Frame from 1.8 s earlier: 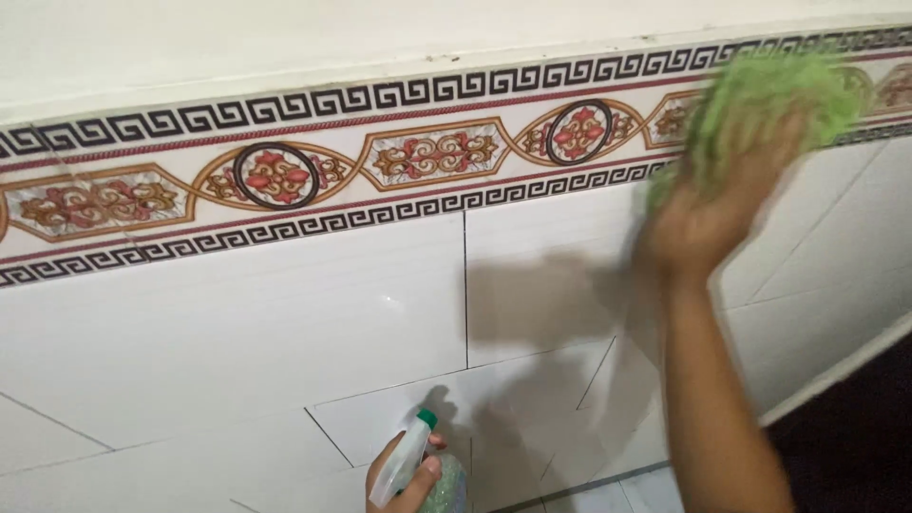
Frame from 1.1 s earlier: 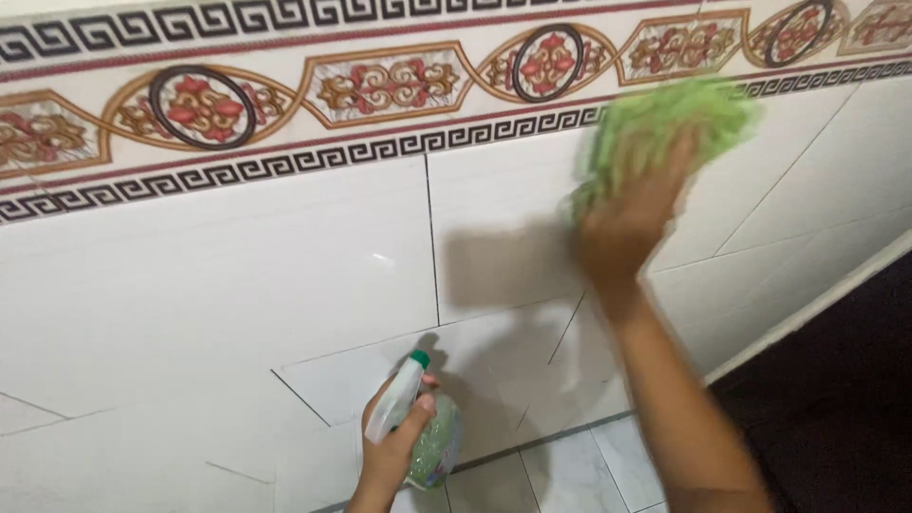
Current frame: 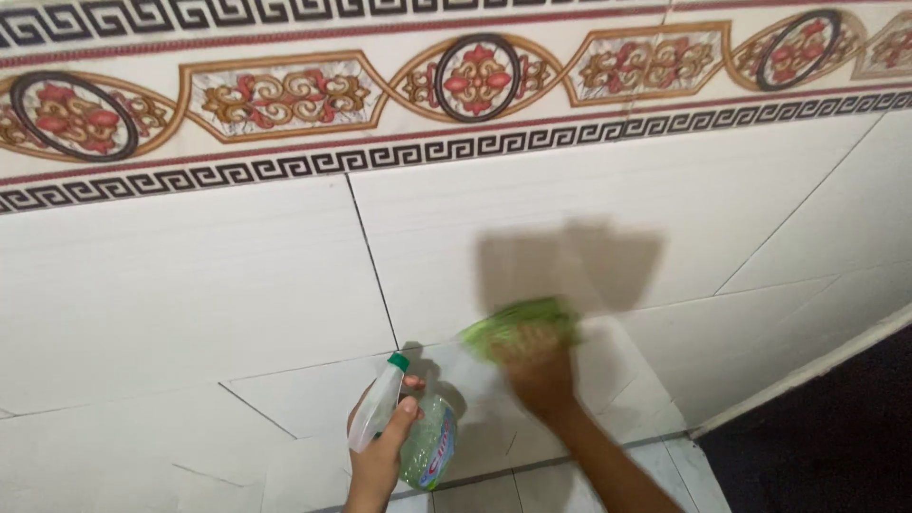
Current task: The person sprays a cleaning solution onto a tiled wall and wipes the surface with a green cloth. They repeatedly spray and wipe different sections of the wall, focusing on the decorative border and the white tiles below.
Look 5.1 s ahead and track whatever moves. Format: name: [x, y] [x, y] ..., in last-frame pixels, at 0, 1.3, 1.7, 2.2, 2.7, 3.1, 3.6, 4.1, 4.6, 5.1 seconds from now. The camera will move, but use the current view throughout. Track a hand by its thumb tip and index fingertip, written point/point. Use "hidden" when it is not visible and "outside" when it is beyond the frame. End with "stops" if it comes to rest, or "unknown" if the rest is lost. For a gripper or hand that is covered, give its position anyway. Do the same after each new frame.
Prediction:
green cloth: [522, 325] [474, 268] [694, 33] [763, 13] [336, 55] [844, 21] [434, 266] [574, 106] [516, 310] [461, 325]
clear spray bottle with green nozzle: [413, 427] [385, 410] [369, 400] [360, 396] [359, 390] [360, 394] [346, 391] [324, 400] stops
left hand: [410, 403]/[411, 376] [392, 398]/[400, 371] [370, 398]/[385, 355] [364, 402]/[385, 383] [363, 399]/[382, 379] [367, 393]/[386, 374] [356, 389]/[376, 368] [336, 394]/[356, 373] [327, 397]/[346, 378] [330, 399]/[352, 381]
right hand: [517, 345]/[510, 330] [447, 285]/[419, 271] [621, 93]/[683, 41] [678, 69]/outside [297, 126]/[276, 72] [802, 50]/[874, 2] [398, 288]/[391, 272] [540, 141]/[534, 116] [482, 328]/[478, 314] [433, 346]/[427, 326]

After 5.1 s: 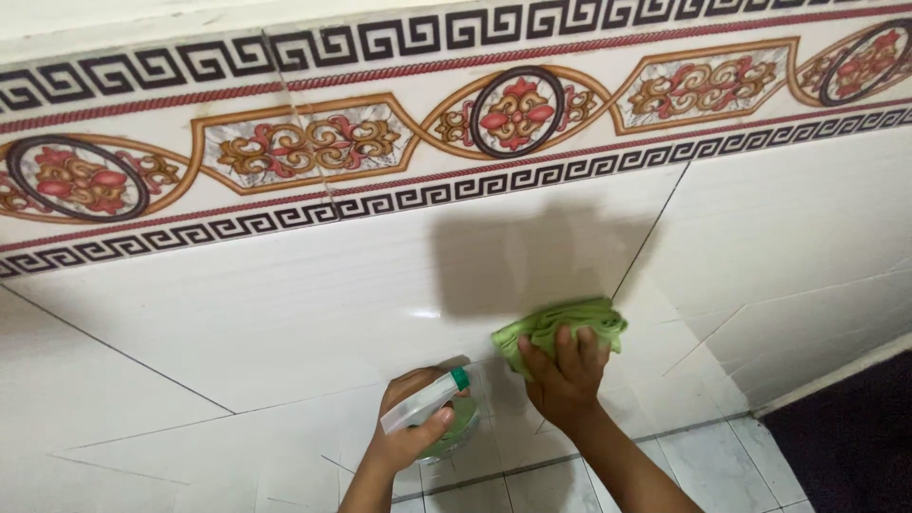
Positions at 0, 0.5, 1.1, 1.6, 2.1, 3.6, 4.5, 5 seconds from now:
green cloth: [561, 331] [561, 333] [604, 41] [498, 269] [519, 154] [526, 319] [673, 271] [574, 310]
clear spray bottle with green nozzle: [439, 416] [438, 418] [433, 420] [430, 446] [441, 468] [396, 404] [382, 398] [406, 404]
left hand: [452, 413]/[465, 392] [454, 413]/[465, 395] [446, 417]/[457, 394] [451, 434]/[456, 414] [458, 445]/[457, 424] [401, 395]/[410, 358] [387, 398]/[393, 384] [419, 399]/[415, 390]
right hand: [529, 351]/[528, 332] [525, 355]/[521, 337] [536, 84]/outside [464, 293]/[436, 275] [462, 212]/[448, 170] [494, 340]/[488, 320] [621, 297]/[669, 263] [531, 334]/[545, 309]

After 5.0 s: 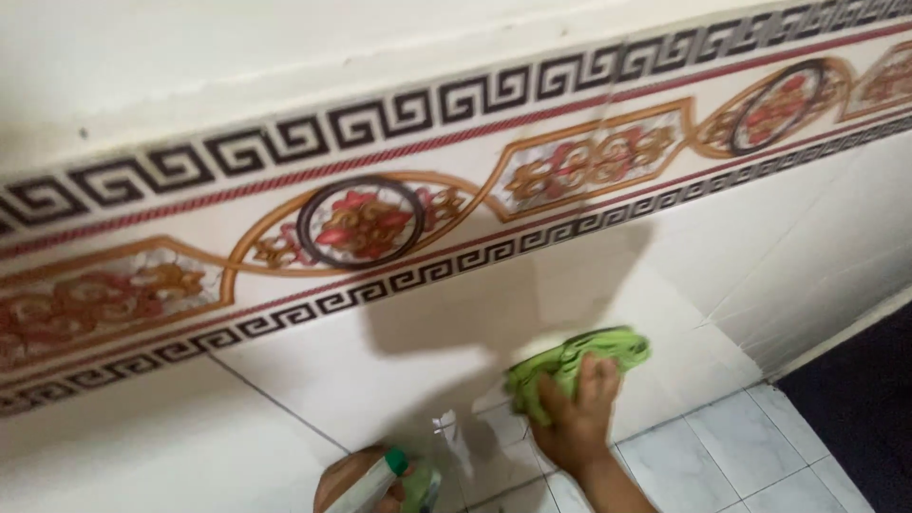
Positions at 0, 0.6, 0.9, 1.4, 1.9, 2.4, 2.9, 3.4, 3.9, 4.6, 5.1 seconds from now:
green cloth: [573, 365] [715, 313] [625, 348] [651, 351] [565, 368] [641, 357] [762, 333] [864, 166] [332, 329] [390, 395] [544, 205]
clear spray bottle with green nozzle: [396, 487] [400, 500] [397, 499] outside outside outside outside outside outside outside outside
left hand: [410, 480]/[404, 469] [409, 503]/[421, 473] [407, 499]/[419, 464] [438, 502]/[451, 466] outside/[465, 472] [469, 505]/[473, 469] outside/[473, 480] outside/[459, 500] outside outside outside
right hand: [528, 391]/[543, 369] [660, 336]/[715, 294] [574, 376]/[606, 339] [601, 380]/[627, 338] [538, 410]/[535, 365] [584, 395]/[601, 352] [711, 362]/[749, 313] [787, 198]/[903, 137] [307, 388]/[244, 372] [382, 408]/[336, 412] [455, 264]/[453, 238]

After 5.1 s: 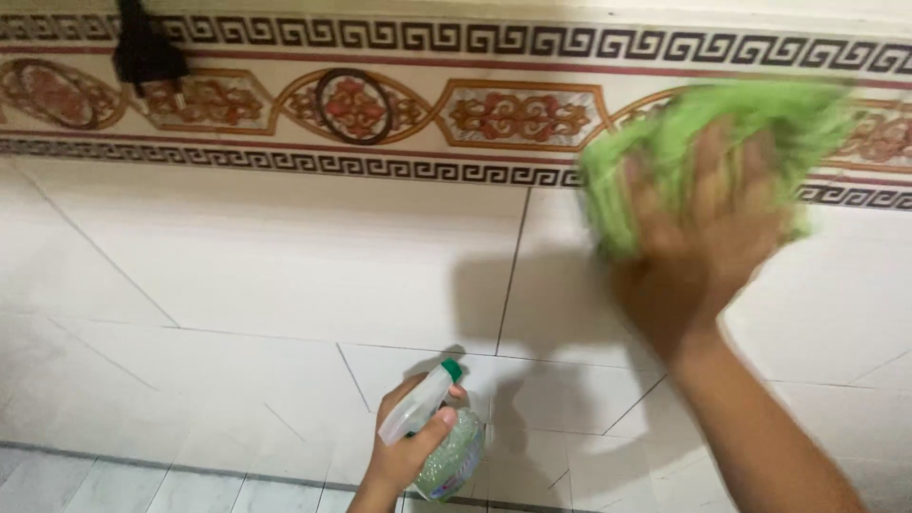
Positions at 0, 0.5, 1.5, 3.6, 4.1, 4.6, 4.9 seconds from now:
green cloth: [705, 154] [891, 223] [542, 274] hidden [648, 415] [586, 133] [701, 215]
clear spray bottle with green nozzle: [439, 435] [457, 431] [437, 449] [486, 461] [447, 476] [423, 406] [449, 364]
left hand: [451, 417]/[456, 392] [471, 410]/[475, 390] [449, 443]/[456, 421] [513, 466]/[505, 471] [475, 476]/[476, 464] [448, 405]/[452, 391] [456, 364]/[463, 346]
right hand: [606, 198]/[619, 166] [796, 270]/[839, 208] [508, 293]/[487, 272] unknown

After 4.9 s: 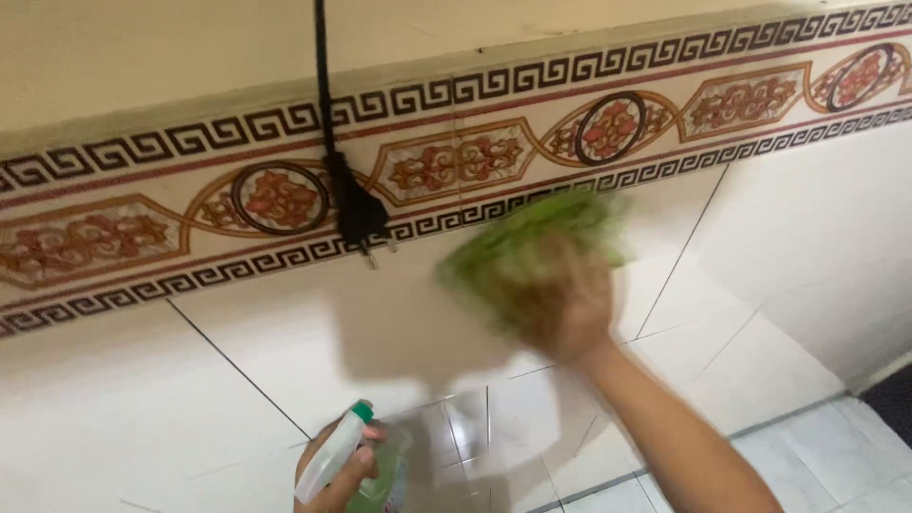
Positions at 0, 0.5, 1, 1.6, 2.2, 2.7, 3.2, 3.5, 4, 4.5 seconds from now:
green cloth: [534, 254] [669, 158] [742, 207] [494, 382] [660, 321] [632, 332] [687, 299] [580, 347] [601, 323] [754, 172]
clear spray bottle with green nozzle: [362, 465] [382, 455] [381, 461] [397, 466] [430, 473] [440, 468] [441, 474] [437, 472] [433, 470] [412, 475]
left hand: [368, 462]/[373, 437] [393, 457]/[393, 424] [392, 458]/[402, 440] [410, 458]/[417, 443] [453, 458]/[456, 449] [462, 457]/[469, 444] [464, 460]/[469, 449] [461, 454]/[463, 445] [452, 450]/[456, 436] [431, 452]/[434, 436]
right hand: [508, 264]/[521, 259] [613, 209]/[669, 158] [694, 234]/[760, 198] [477, 410]/[454, 398] [629, 347]/[665, 318] [605, 362]/[608, 327] [673, 310]/[698, 280] [548, 372]/[556, 343] [562, 350]/[595, 324] [737, 180]/[761, 144]

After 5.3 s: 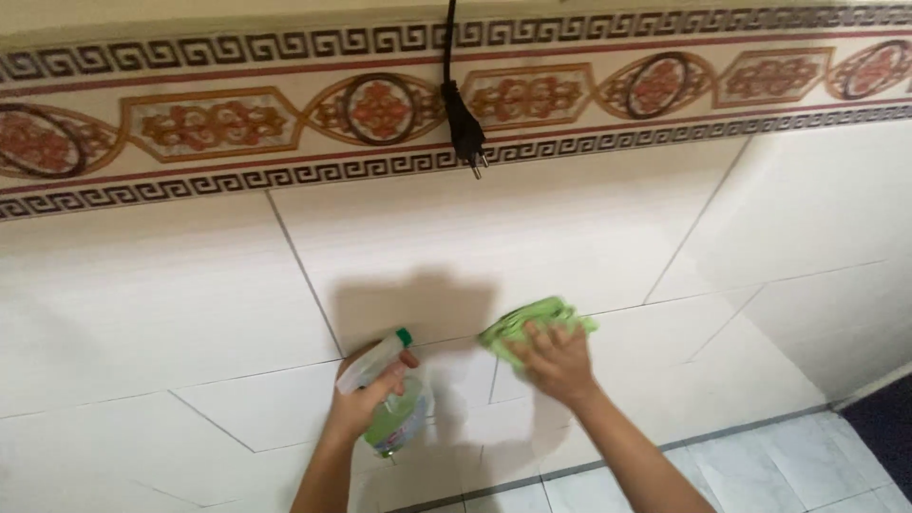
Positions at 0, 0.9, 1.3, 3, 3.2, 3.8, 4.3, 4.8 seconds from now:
green cloth: [536, 328] [624, 279] [700, 243] [736, 146] [520, 210] [505, 107] [749, 54] [601, 238]
clear spray bottle with green nozzle: [390, 399] [405, 406] [418, 434] hidden hidden hidden [442, 388] [444, 379]
left hand: [404, 370]/[407, 349] [425, 379]/[420, 368] [426, 412]/[428, 395] unknown
right hand: [517, 350]/[509, 332] [588, 310]/[645, 269] [644, 274]/[699, 232] [646, 196]/[689, 141] [506, 259]/[484, 218] [449, 170]/[451, 116] [674, 123]/[744, 41] [561, 266]/[572, 236]

